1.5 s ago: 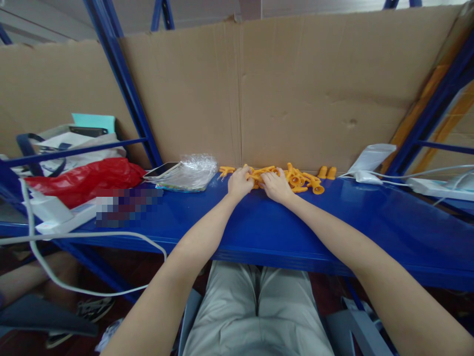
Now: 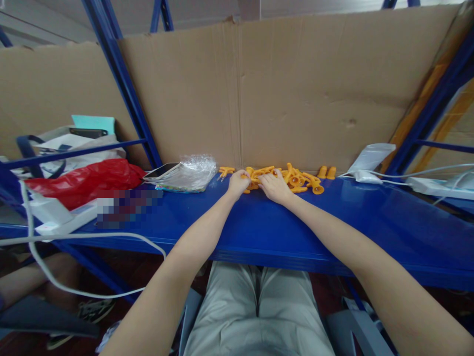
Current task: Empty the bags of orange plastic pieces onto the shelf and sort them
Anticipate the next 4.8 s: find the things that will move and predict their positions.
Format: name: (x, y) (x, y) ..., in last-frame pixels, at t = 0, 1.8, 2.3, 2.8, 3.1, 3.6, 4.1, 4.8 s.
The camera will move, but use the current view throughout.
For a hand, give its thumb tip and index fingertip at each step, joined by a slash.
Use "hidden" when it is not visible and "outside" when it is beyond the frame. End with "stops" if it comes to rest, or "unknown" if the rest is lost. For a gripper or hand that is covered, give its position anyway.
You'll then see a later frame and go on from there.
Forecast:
orange plastic cone cap: hidden hidden (271, 178) (301, 152) (349, 181) (330, 180) (326, 176) (326, 175)
right hand: (259, 184)/(257, 179) (265, 183)/(267, 180) (264, 184)/(267, 179) (298, 154)/(298, 147) (348, 175)/(353, 176) (329, 180)/(335, 175) (320, 183)/(322, 182) (323, 184)/(320, 183)

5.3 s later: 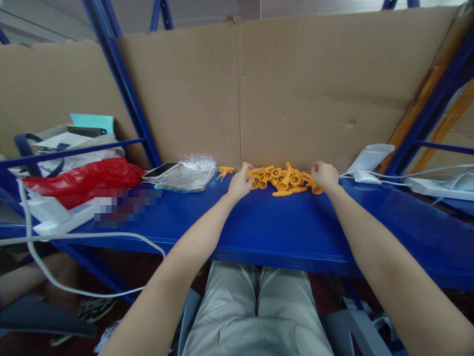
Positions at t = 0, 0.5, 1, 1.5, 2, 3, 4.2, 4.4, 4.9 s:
orange plastic T-handle piece: hidden hidden (267, 170) (272, 154) (265, 166) hidden hidden hidden hidden
orange plastic T-handle stem: hidden hidden hidden hidden hidden hidden (243, 183) (242, 180) (262, 176)
orange plastic cone cap: hidden hidden hidden hidden hidden hidden (246, 175) (245, 172) (273, 173)
left hand: (250, 177)/(253, 171) (255, 178)/(262, 171) (258, 174)/(264, 161) (264, 180)/(263, 177) (263, 171)/(259, 177) (228, 175)/(230, 175) (241, 188)/(242, 187) (239, 183)/(240, 182) (257, 179)/(263, 178)
right hand: (313, 167)/(310, 170) (270, 176)/(267, 173) (270, 178)/(270, 181) (261, 167)/(270, 176) (258, 173)/(257, 176) (248, 198)/(243, 195) (248, 198)/(242, 199) (251, 195)/(246, 195) (275, 177)/(269, 169)

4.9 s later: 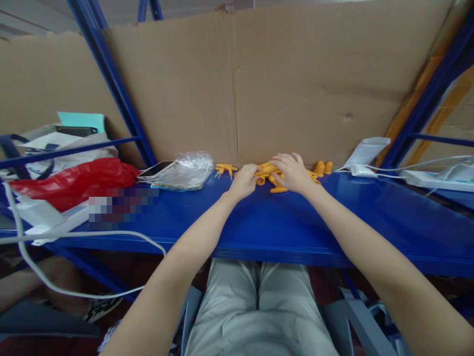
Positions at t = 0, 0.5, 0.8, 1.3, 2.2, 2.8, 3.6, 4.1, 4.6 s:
orange plastic T-handle stem: (259, 172) (258, 171) (258, 170) (257, 170) (256, 172) (263, 172) (263, 175) (268, 173) (270, 174)
orange plastic cone cap: (270, 169) (275, 170) (274, 169) (274, 169) (272, 169) (279, 171) (282, 172) stops
right hand: (272, 173)/(266, 165) (274, 174)/(272, 167) (274, 166)/(272, 164) (274, 169)/(273, 167) (272, 169)/(273, 167) (283, 157)/(285, 171) (289, 160)/(286, 172) (279, 168)/(282, 174) unknown

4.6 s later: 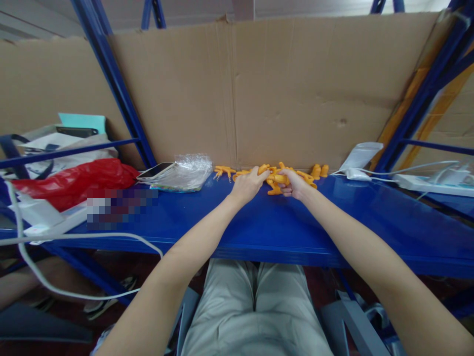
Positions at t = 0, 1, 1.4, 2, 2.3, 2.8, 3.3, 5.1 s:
orange plastic T-handle stem: (267, 176) (262, 178) (262, 179) (256, 178) stops
orange plastic cone cap: (279, 177) (278, 175) (278, 175) (271, 181) (273, 179) (278, 172) (276, 170) (327, 177)
left hand: (260, 178)/(267, 173) (259, 183)/(264, 180) (261, 183)/(264, 182) (250, 180)/(255, 176) stops

